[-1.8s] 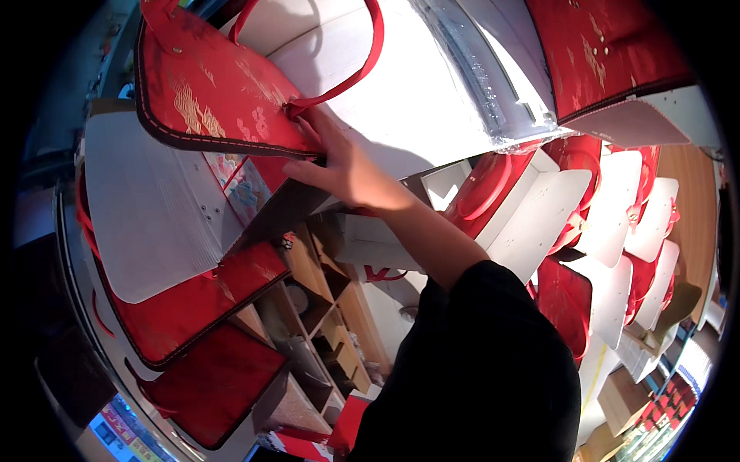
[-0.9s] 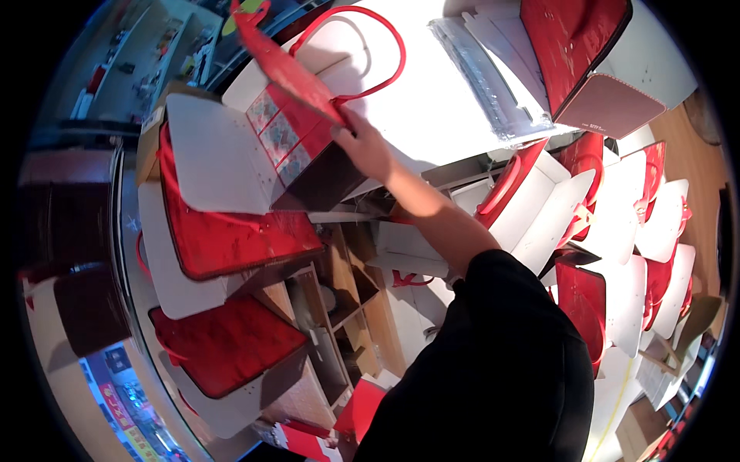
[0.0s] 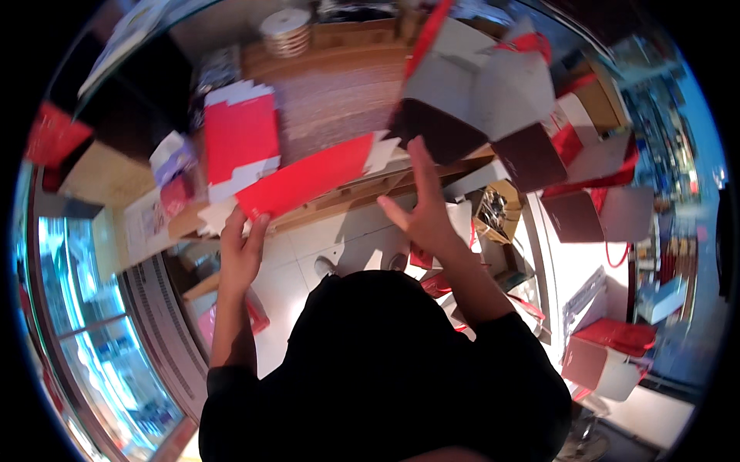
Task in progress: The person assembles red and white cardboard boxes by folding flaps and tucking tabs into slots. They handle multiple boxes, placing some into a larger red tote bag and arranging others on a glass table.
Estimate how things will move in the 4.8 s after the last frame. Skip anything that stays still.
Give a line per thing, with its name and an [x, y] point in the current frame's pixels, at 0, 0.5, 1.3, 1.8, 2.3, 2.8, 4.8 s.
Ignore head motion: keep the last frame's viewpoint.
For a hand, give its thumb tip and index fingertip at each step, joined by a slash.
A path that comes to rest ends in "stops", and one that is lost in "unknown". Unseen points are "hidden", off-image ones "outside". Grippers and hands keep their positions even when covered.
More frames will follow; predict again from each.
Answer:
red and white folding cardboard box: [306, 179] [315, 147] [295, 151] [317, 150] [364, 135] [345, 134] hidden
left hand: [262, 218]/[260, 201] [240, 171]/[223, 146] [290, 116]/[271, 81] [286, 139]/[271, 128] [348, 137]/[333, 123] [295, 131]/[266, 103] unknown
right hand: [380, 203]/[406, 147] [348, 155]/[344, 145] [335, 140]/[323, 133] [321, 175]/[324, 149] [375, 174]/[368, 154] [375, 160]/[371, 151] [630, 445]/[643, 430]

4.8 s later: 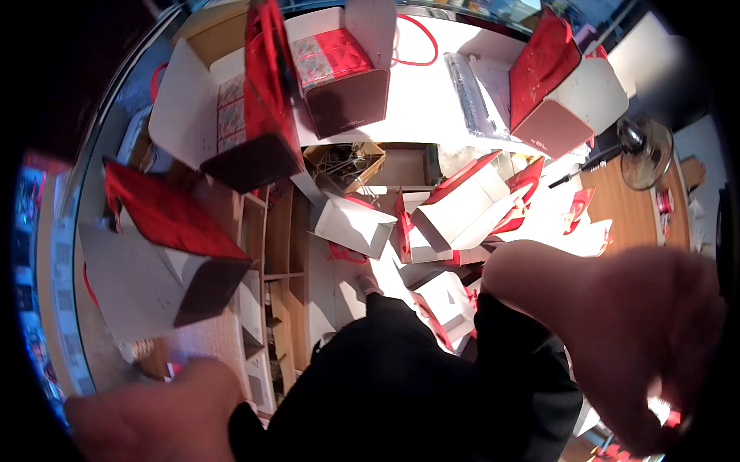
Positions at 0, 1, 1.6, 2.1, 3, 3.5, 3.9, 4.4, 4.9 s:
red patterned gift tote with brown sides: [341, 75] [390, 49] [339, 59] hidden hidden hidden hidden hidden hidden

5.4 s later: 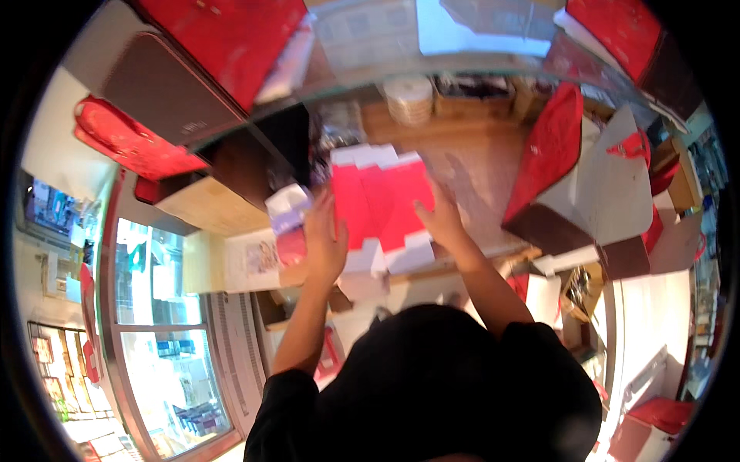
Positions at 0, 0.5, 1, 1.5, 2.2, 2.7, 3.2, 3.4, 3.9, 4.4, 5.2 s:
red and white folding cardboard box: [395, 203] [401, 203] [400, 202] [411, 222] [387, 234] [378, 210] [351, 212] [353, 218] [357, 221] [328, 187] [360, 224]
left hand: [342, 223]/[330, 198] [375, 263]/[368, 243] [374, 196]/[349, 166] [400, 222]/[386, 213] [364, 207]/[345, 183] [347, 221]/[334, 205] [346, 210]/[355, 192] [365, 225]/[369, 197] [367, 245]/[371, 193] [303, 188]/[298, 168] [366, 250]/[357, 202]
right hand: [417, 200]/[425, 175] [438, 217]/[439, 214] [452, 249]/[455, 243] [438, 247]/[457, 203] [412, 236]/[416, 213] [432, 207]/[447, 177] [388, 211]/[384, 199] [391, 228]/[386, 218] [394, 237]/[389, 230] [396, 194]/[403, 165] [390, 226]/[389, 227]

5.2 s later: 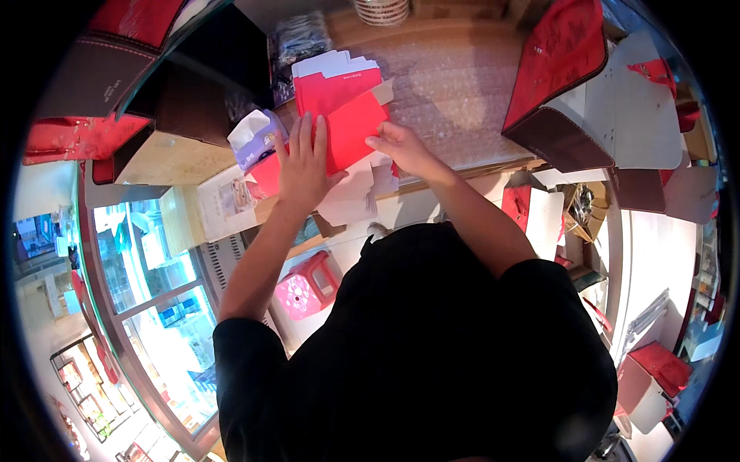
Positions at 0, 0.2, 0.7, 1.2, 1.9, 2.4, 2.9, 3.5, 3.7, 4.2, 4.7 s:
red and white folding cardboard box: [333, 141] [333, 141] [288, 132] [335, 157] [348, 209] [352, 222] [359, 225] [362, 206] [364, 202] [360, 189] [369, 175]
left hand: [342, 170]/[321, 116] [339, 169]/[319, 117] [293, 145]/[264, 123] [336, 189]/[316, 157] [333, 216]/[268, 149] [336, 226]/[283, 168] [317, 217]/[293, 179] [322, 182]/[287, 150] [328, 181]/[301, 160] [290, 125]/[286, 88] [312, 110]/[312, 101]
right hand: [367, 139]/[367, 140] [368, 141]/[368, 142] [328, 104]/[353, 23] [355, 161]/[399, 48] [392, 245]/[392, 97] [397, 231]/[384, 154] [397, 211]/[398, 172] [391, 176]/[383, 117] [384, 174]/[366, 123] [372, 165]/[361, 60] [381, 160]/[364, 100]

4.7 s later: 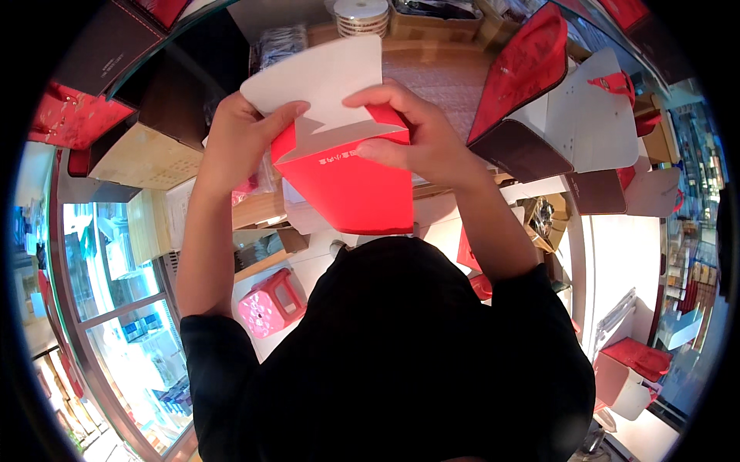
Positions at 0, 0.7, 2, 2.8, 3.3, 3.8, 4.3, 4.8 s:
red and white folding cardboard box: [349, 171] [354, 172] [330, 158] [353, 136] [379, 164] [382, 179] [370, 150] [357, 118]
left hand: [301, 107]/[299, 101] [333, 219]/[335, 157] [309, 167]/[319, 127] [327, 157]/[338, 96] [346, 102]/[348, 74] [342, 122]/[353, 109] [345, 124]/[333, 67] [393, 169]/[351, 64]
right hand: [363, 155]/[351, 100] [373, 184]/[403, 89] [346, 118]/[333, 113] [385, 134]/[371, 107] [388, 80]/[373, 76] [384, 101]/[375, 98] [407, 123]/[389, 87] [392, 92]/[394, 39]

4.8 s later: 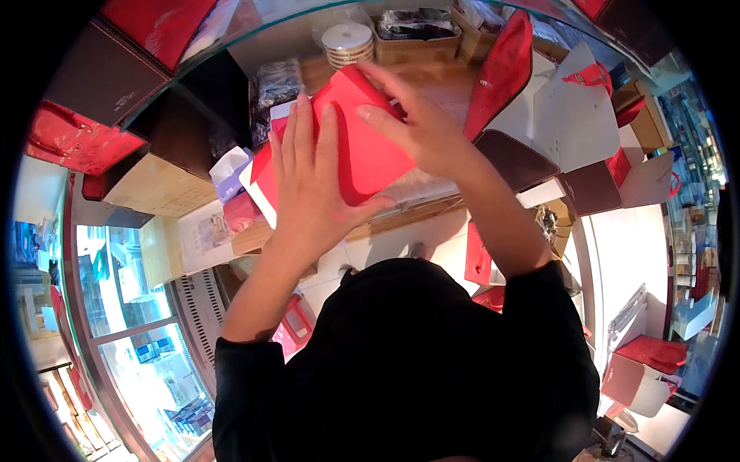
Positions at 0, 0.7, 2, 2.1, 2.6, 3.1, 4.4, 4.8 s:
red and white folding cardboard box: [335, 144] [339, 161] [338, 162] [336, 159] [334, 156] [334, 154] [334, 163] [326, 171]
left hand: [373, 187]/[323, 98] [364, 210]/[329, 119] [368, 188]/[330, 125] [366, 186]/[327, 124] [361, 188]/[313, 119] [367, 194]/[322, 117] [366, 201]/[327, 126] [371, 204]/[328, 131]
right hand: [362, 118]/[362, 70] [373, 133]/[370, 92] [353, 142]/[350, 109] [349, 149]/[347, 114] [357, 171]/[347, 119] [367, 149]/[350, 113] [357, 143]/[354, 108] [347, 139]/[340, 106]

